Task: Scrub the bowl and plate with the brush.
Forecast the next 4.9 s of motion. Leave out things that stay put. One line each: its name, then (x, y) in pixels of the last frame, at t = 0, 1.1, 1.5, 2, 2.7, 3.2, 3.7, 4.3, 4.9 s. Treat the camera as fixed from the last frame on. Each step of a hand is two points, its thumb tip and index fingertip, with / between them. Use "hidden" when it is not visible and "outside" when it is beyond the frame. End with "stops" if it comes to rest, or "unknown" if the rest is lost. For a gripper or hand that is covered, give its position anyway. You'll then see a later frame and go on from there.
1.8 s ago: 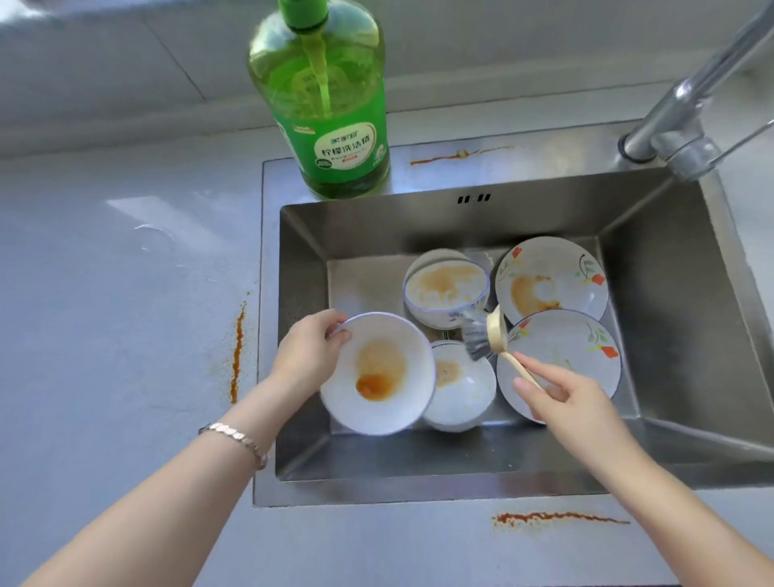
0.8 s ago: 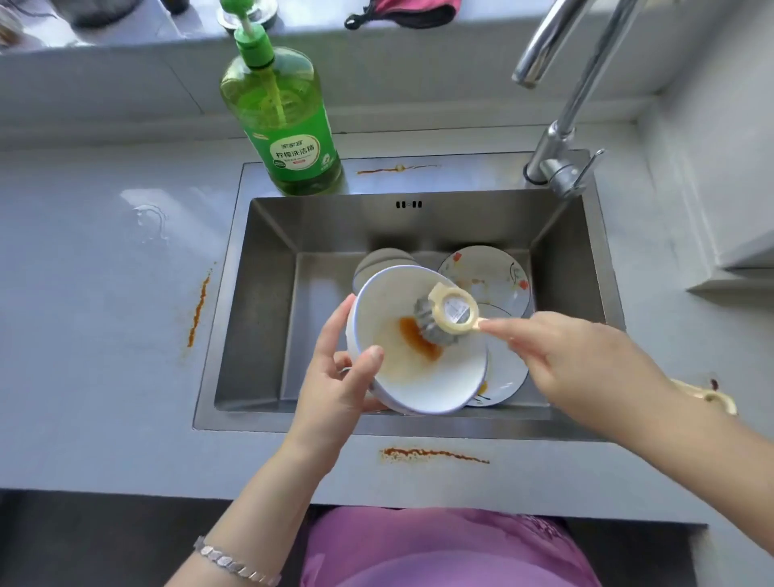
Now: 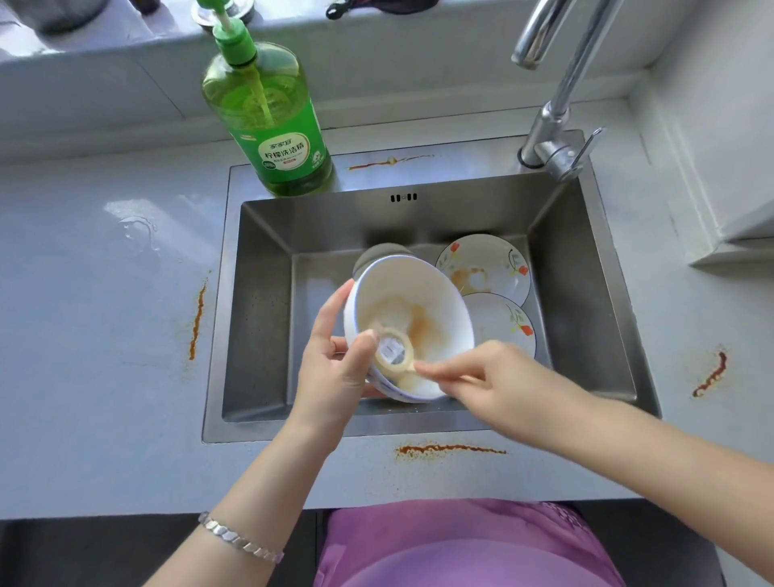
white bowl with blue rim: (410, 327) (405, 368) (401, 353) (398, 346) (404, 242) (377, 302) (392, 351) (388, 353) (392, 362)
beige dish brush: (411, 364) (430, 402) (424, 391) (463, 322) (452, 389) (447, 338) (420, 388) (455, 360) (442, 347)
left hand: (378, 337)/(362, 280) (367, 352)/(379, 291) (361, 338)/(377, 299) (359, 315)/(376, 291) (405, 300)/(336, 250) (341, 303)/(336, 250) (363, 337)/(378, 287) (358, 325)/(375, 293) (362, 327)/(382, 303)
right hand: (429, 377)/(401, 368) (449, 395)/(425, 408) (444, 390)/(414, 389) (447, 340)/(454, 303) (417, 309)/(432, 302) (468, 348)/(436, 325) (431, 387)/(403, 385) (474, 353)/(436, 346) (471, 346)/(425, 328)

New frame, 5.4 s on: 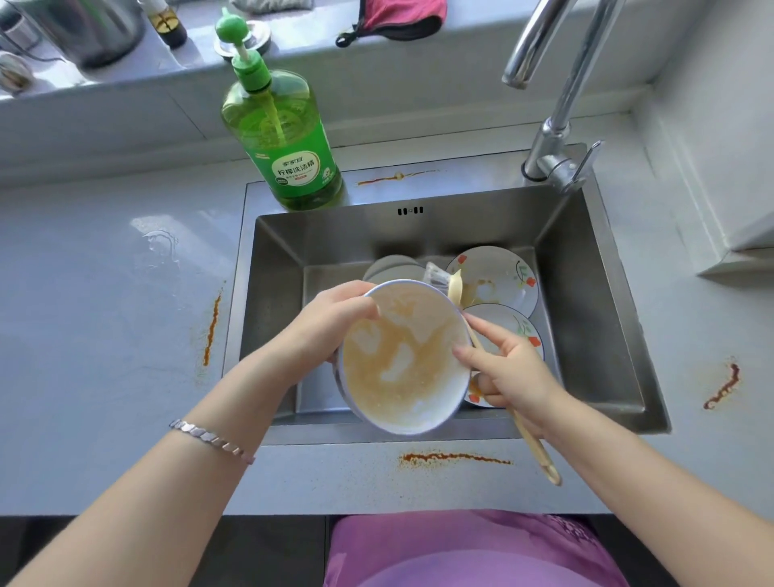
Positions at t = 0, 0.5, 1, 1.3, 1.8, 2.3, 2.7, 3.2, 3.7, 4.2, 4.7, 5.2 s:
white bowl with blue rim: (403, 357) (412, 294) (404, 294) (387, 331) (399, 373) (389, 371) (411, 386) (397, 366) (372, 347) (407, 346) (418, 333) (416, 343)
beige dish brush: (468, 327) (482, 324) (486, 316) (450, 354) (418, 412) (445, 398) (440, 332) (451, 330) (433, 369) (479, 328) (483, 313) (477, 312)
left hand: (380, 313)/(400, 303) (419, 325)/(357, 272) (364, 319)/(346, 250) (350, 325)/(362, 263) (361, 358)/(389, 307) (353, 351)/(382, 309) (373, 360)/(410, 316) (351, 349)/(379, 298) (327, 339)/(343, 298) (365, 348)/(373, 311) (434, 373)/(416, 379) (417, 371)/(412, 351)
right hand: (451, 347)/(454, 303) (452, 334)/(461, 294) (478, 315)/(471, 304) (470, 359)/(438, 350) (442, 403)/(401, 404) (468, 386)/(424, 383) (479, 345)/(434, 346) (496, 356)/(447, 341) (466, 373)/(426, 366) (459, 338)/(452, 307) (459, 308)/(469, 295) (495, 321)/(466, 297)

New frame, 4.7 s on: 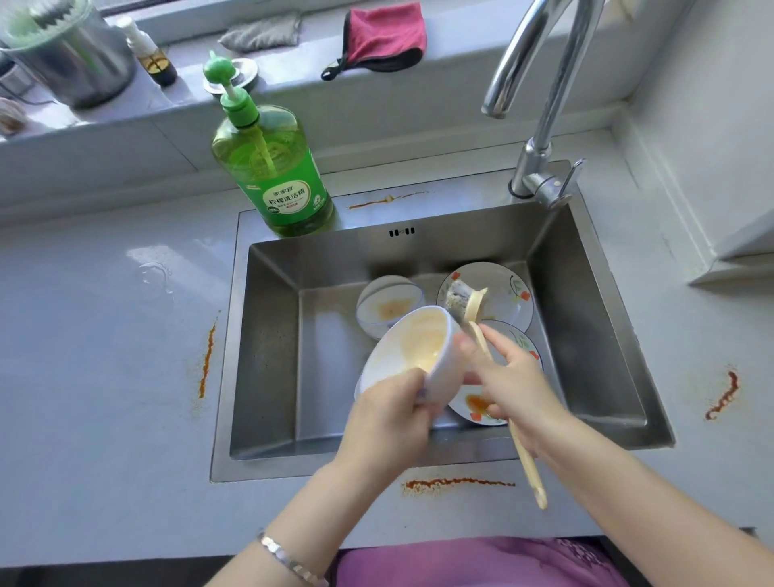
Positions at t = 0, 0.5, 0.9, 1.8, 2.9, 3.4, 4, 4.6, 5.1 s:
white bowl with blue rim: (414, 357) (412, 368) (390, 362) (352, 297) (345, 297) (382, 374) (367, 368) (365, 367) (350, 344)
beige dish brush: (478, 334) (472, 335) (440, 339) (412, 323) (434, 349) (464, 334) (426, 345) (434, 338) (435, 359)
left hand: (433, 398)/(414, 405) (414, 398)/(408, 377) (401, 374)/(392, 354) (352, 287)/(354, 288) (330, 288)/(329, 281) (368, 383)/(370, 361) (372, 374)/(368, 355) (366, 377)/(366, 353) (329, 327)/(332, 319)
right hand: (454, 330)/(463, 316) (490, 343)/(459, 320) (461, 351)/(430, 327) (433, 363)/(410, 323) (441, 373)/(430, 336) (476, 347)/(454, 321) (445, 361)/(418, 334) (452, 358)/(426, 332) (444, 374)/(426, 342)

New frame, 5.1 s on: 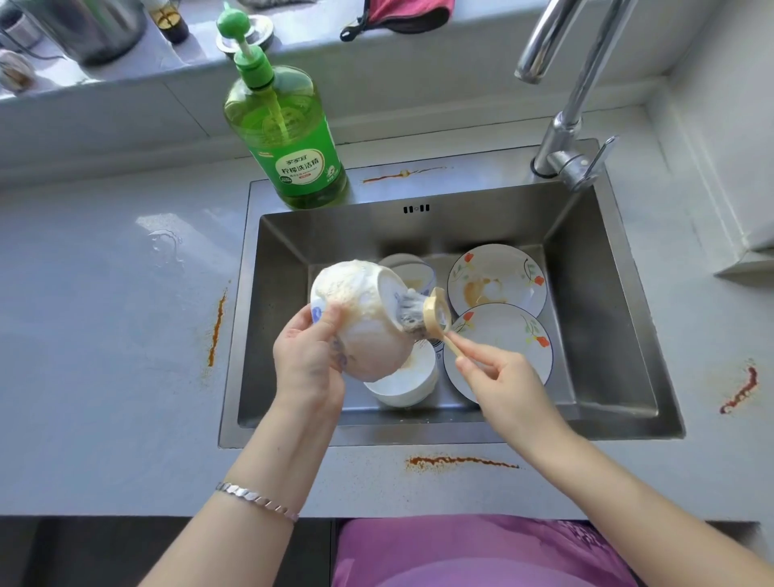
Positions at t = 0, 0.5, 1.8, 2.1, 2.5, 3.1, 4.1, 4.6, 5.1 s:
white bowl with blue rim: (363, 320) (353, 321) (388, 349) (392, 349) (426, 349) stops
white plate with red flowers: (501, 341) (501, 341) (501, 341) (501, 341) (543, 261) (629, 173) (419, 225) (426, 266) (454, 311)
beige dish brush: (447, 339) (430, 357) (500, 383) (518, 377) (585, 334) (616, 315) (523, 289) (475, 362) (490, 302)
left hand: (340, 302)/(343, 293) (335, 307)/(333, 297) (399, 371)/(395, 369) (409, 376)/(407, 372) (473, 314)/(469, 300) (469, 308)/(475, 307) (415, 385)/(398, 299) (404, 384)/(382, 284) (417, 393)/(404, 287)
right hand: (456, 355)/(439, 322) (439, 373)/(418, 345) (502, 396)/(494, 374) (519, 391)/(512, 367) (589, 351)/(575, 324) (616, 329)/(613, 300) (548, 300)/(514, 275) (498, 367)/(456, 344) (511, 317)/(475, 293)

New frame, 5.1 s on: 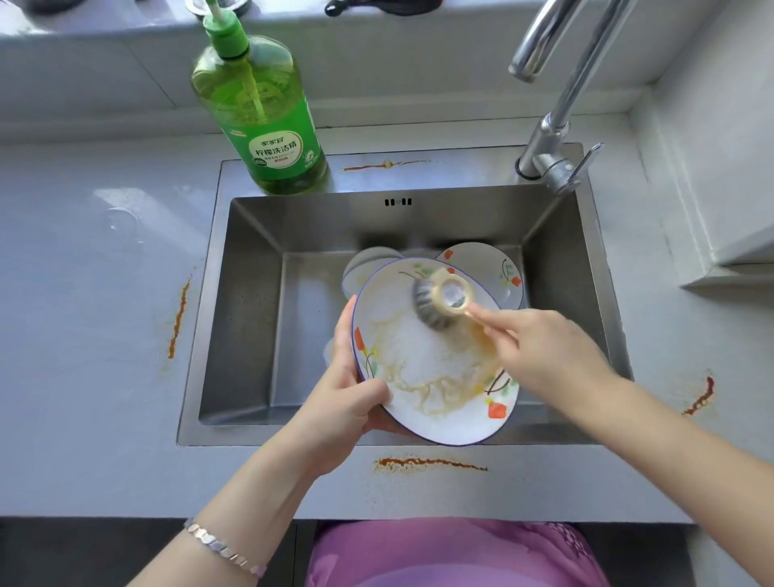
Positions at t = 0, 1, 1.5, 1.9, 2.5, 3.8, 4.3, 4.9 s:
white plate with red flowers: (435, 351) (436, 367) (429, 368) (405, 346) (391, 316) (399, 316) (388, 340) (392, 342)
beige dish brush: (468, 306) (443, 312) (447, 307) (469, 329) (425, 372) (396, 373) (462, 366) (518, 325)
left hand: (389, 400)/(381, 288) (388, 407)/(391, 301) (379, 401)/(378, 297) (372, 387)/(348, 282) (360, 371)/(328, 265) (329, 290)/(324, 255) (331, 315)/(329, 267) (324, 333)/(310, 294)
right hand: (489, 323)/(454, 297) (464, 332)/(433, 295) (471, 321)/(438, 288) (489, 339)/(451, 318) (448, 386)/(406, 363) (420, 388)/(383, 367) (487, 362)/(445, 346) (508, 335)/(506, 297)

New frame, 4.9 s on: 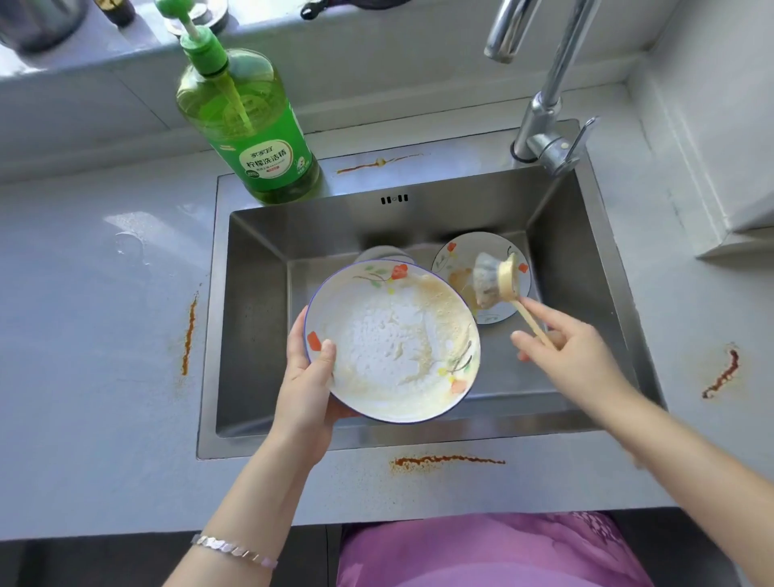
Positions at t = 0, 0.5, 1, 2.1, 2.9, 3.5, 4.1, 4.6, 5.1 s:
white plate with red flowers: (392, 341) (449, 338) (499, 312) (406, 356) (389, 370) (402, 348) (401, 308) (419, 292) (468, 302)
beige dish brush: (524, 312) (553, 329) (609, 297) (494, 262) (509, 298) (487, 270) (498, 259) (553, 258) (574, 241)
left hand: (328, 337)/(310, 300) (385, 328)/(376, 292) (471, 376)/(479, 372) (371, 362)/(357, 323) (394, 363)/(391, 291) (413, 337)/(400, 278) (408, 315)/(388, 245) (410, 311)/(382, 246) (438, 318)/(412, 266)
right hand: (514, 324)/(509, 286) (518, 364)/(529, 356) (570, 333)/(579, 328) (455, 368)/(487, 305) (531, 316)/(495, 282) (506, 294)/(475, 263) (514, 283)/(496, 246) (517, 275)/(535, 232) (512, 297)/(526, 267)

